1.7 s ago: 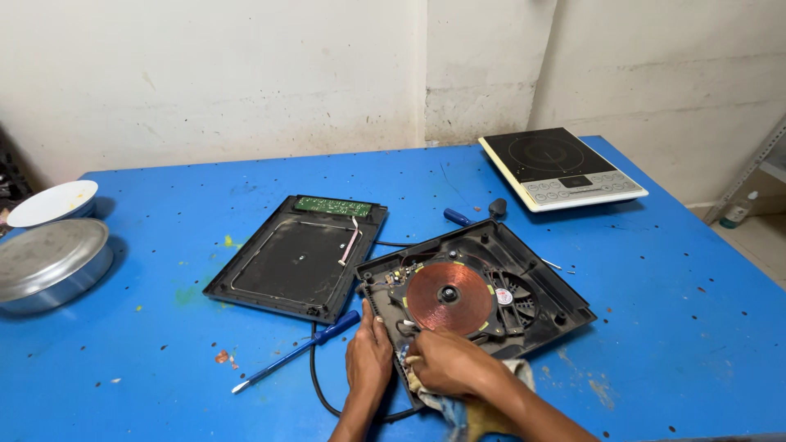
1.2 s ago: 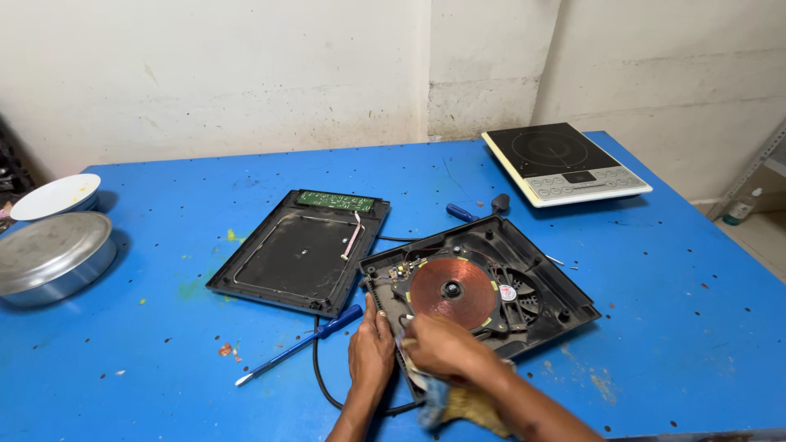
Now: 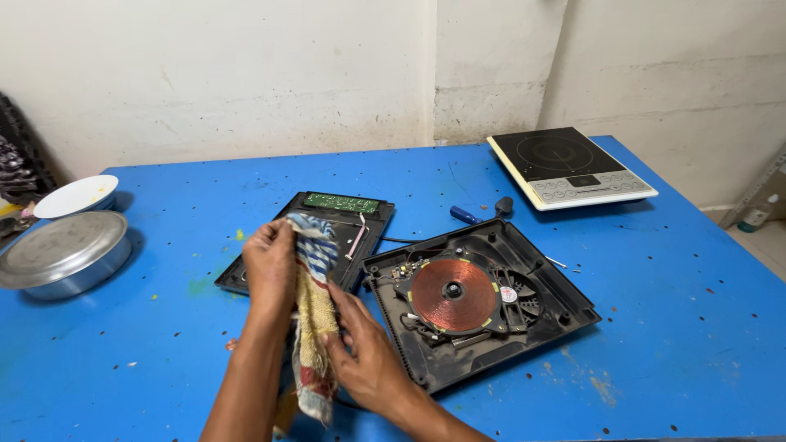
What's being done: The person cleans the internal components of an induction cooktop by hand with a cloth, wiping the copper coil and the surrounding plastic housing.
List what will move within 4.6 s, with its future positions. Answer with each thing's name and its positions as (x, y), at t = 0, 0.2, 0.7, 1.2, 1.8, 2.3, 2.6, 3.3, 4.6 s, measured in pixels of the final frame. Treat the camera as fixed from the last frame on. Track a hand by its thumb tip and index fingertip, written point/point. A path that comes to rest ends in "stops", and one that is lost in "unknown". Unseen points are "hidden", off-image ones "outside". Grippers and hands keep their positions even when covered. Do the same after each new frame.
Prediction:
yellow, red and blue patterned cloth: (314, 313) (330, 326) (307, 338) (325, 345) (310, 339) (322, 340) (318, 337) (335, 347) (334, 357)
left hand: (291, 226)/(301, 228) (326, 261)/(321, 252) (398, 317)/(396, 305) (399, 323)/(408, 314) (403, 324)/(403, 314) (397, 316)/(397, 301) (403, 307)/(389, 301) (397, 335)/(391, 335) (392, 316)/(386, 319)
right hand: (322, 337)/(326, 288) (377, 348)/(369, 312) (461, 344)/(444, 322) (471, 352)/(448, 321) (470, 357)/(447, 317) stops

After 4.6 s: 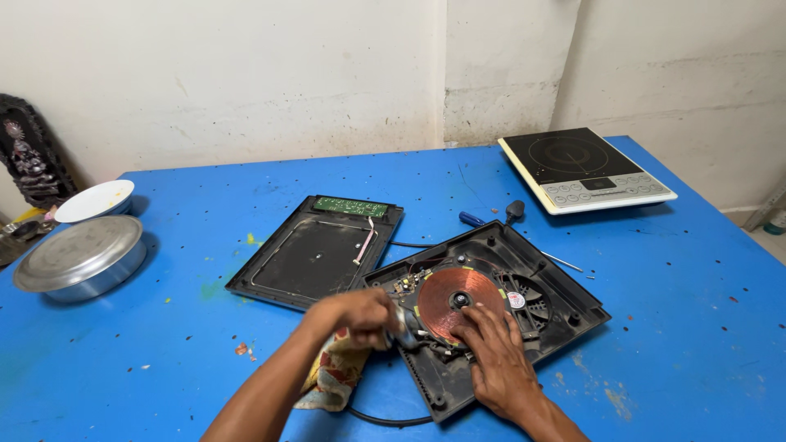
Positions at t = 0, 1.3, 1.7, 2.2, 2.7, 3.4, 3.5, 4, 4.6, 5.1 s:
yellow, red and blue patterned cloth: (338, 362) (325, 328) (334, 336) (325, 331) (329, 329) (323, 339) (328, 342) (339, 322) (325, 314) (335, 320)
left hand: (397, 322)/(391, 325) (407, 310)/(400, 282) (400, 312)/(405, 291) (408, 308)/(398, 290) (409, 314)/(403, 283) (408, 318)/(403, 313) (384, 295)/(391, 293) (348, 238)/(339, 233) (399, 281)/(390, 275) (393, 275)/(391, 274)

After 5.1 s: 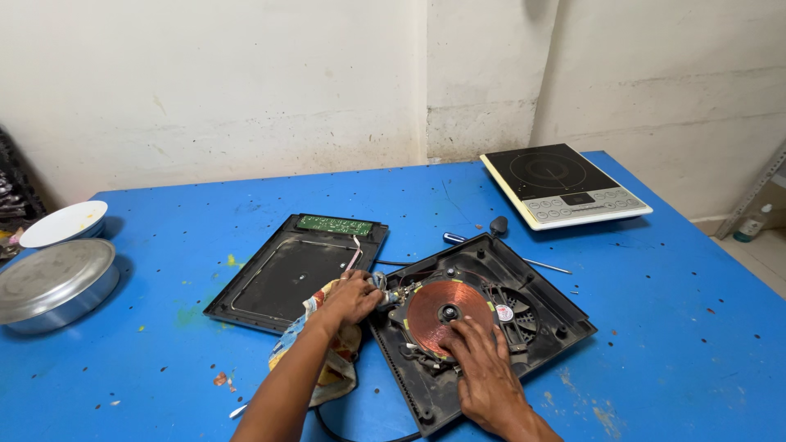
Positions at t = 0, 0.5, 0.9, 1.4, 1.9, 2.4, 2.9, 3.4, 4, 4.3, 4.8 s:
yellow, red and blue patterned cloth: (319, 344) (330, 355) (332, 356) (327, 361) (329, 351) (300, 355) (308, 356) (306, 358) (322, 377) stops
left hand: (378, 295)/(376, 294) (383, 293)/(373, 297) (384, 298)/(368, 304) (383, 301)/(363, 311) (347, 264)/(347, 285) (387, 345)/(375, 324) (395, 353)/(389, 346) (376, 340)/(372, 335) (387, 354)/(388, 338) (389, 354)/(386, 340) (394, 348)/(386, 338)
right hand: (465, 379)/(444, 334) (467, 382)/(444, 337) (468, 385)/(444, 342) (469, 387)/(443, 345) (468, 384)/(445, 341) (466, 384)/(442, 339) (467, 385)/(444, 339) (469, 384)/(446, 341) (436, 401)/(415, 371) (422, 408)/(416, 387) (430, 396)/(432, 387)

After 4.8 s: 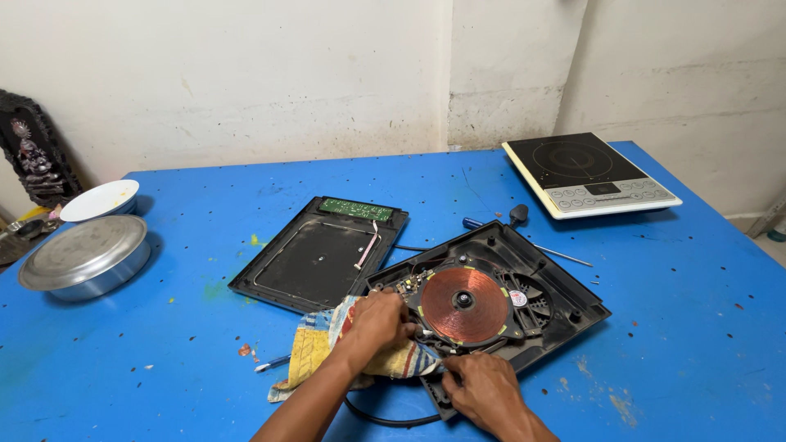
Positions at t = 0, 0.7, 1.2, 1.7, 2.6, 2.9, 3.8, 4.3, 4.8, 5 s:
yellow, red and blue patterned cloth: (341, 346) (343, 346) (344, 347) (346, 354) (518, 235) (629, 262) (576, 370) stops
left hand: (411, 328)/(404, 318) (413, 327)/(410, 323) (410, 326)/(413, 322) (421, 342)/(420, 328) (454, 229)/(450, 207) (402, 284)/(400, 270) (407, 337)/(377, 311) stops
right hand: (445, 375)/(447, 366) (450, 375)/(443, 361) (451, 377)/(444, 363) (454, 383)/(456, 372) (610, 173)/(566, 173) (616, 186)/(595, 190) (455, 370)/(457, 364) (464, 362)/(463, 356) (464, 359)/(465, 358) (459, 363)/(467, 363)

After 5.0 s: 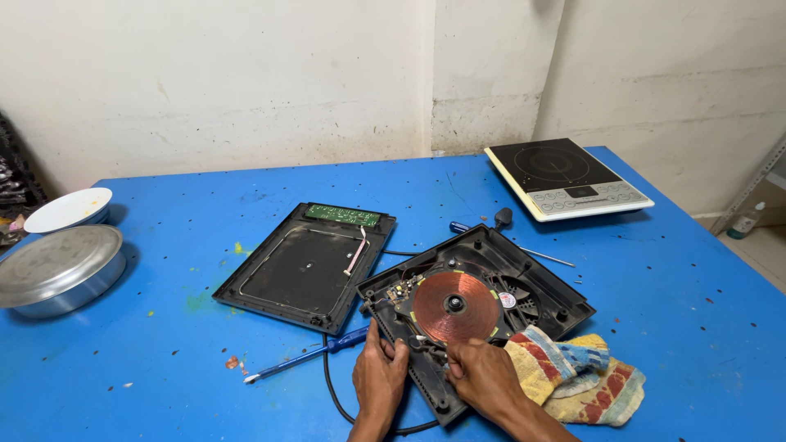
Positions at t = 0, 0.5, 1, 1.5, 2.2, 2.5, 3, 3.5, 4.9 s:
yellow, red and blue patterned cloth: (571, 373) (570, 373) (609, 379) (604, 374) (590, 384) (579, 386) (583, 382) (552, 399) (565, 373)
black cooktop base with copper coil: (474, 316) (474, 314) (476, 315) (475, 315) (474, 314) (474, 314) (477, 314) (477, 316) (446, 275)
left hand: (402, 343)/(371, 318) (402, 342)/(372, 319) (393, 328)/(370, 308) (389, 327)/(369, 306) (391, 329)/(369, 307) (392, 329)/(370, 307) (394, 330)/(370, 309) (400, 329)/(378, 316) (378, 203)/(346, 165)
right hand: (454, 371)/(462, 370) (454, 367)/(456, 366) (493, 333)/(485, 325) (494, 354)/(490, 349) (488, 352)/(491, 347) (470, 352)/(469, 351) (494, 345)/(493, 339) (467, 329)/(478, 330) (531, 269)/(539, 260)

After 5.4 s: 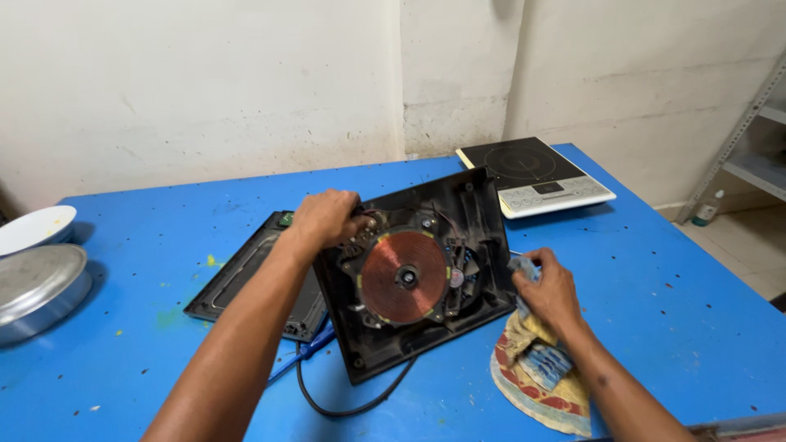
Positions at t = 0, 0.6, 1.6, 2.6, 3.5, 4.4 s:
yellow, red and blue patterned cloth: (540, 362) (543, 357) (549, 356) (557, 350) (590, 349) (570, 346)
left hand: (371, 223)/(349, 213) (364, 221)/(339, 212) (357, 233)/(334, 217) stops
right hand: (520, 278)/(528, 264) (443, 324)/(440, 315) (448, 326)/(445, 309) (454, 318)/(437, 308) (478, 308)/(477, 303) (468, 324)/(451, 320)

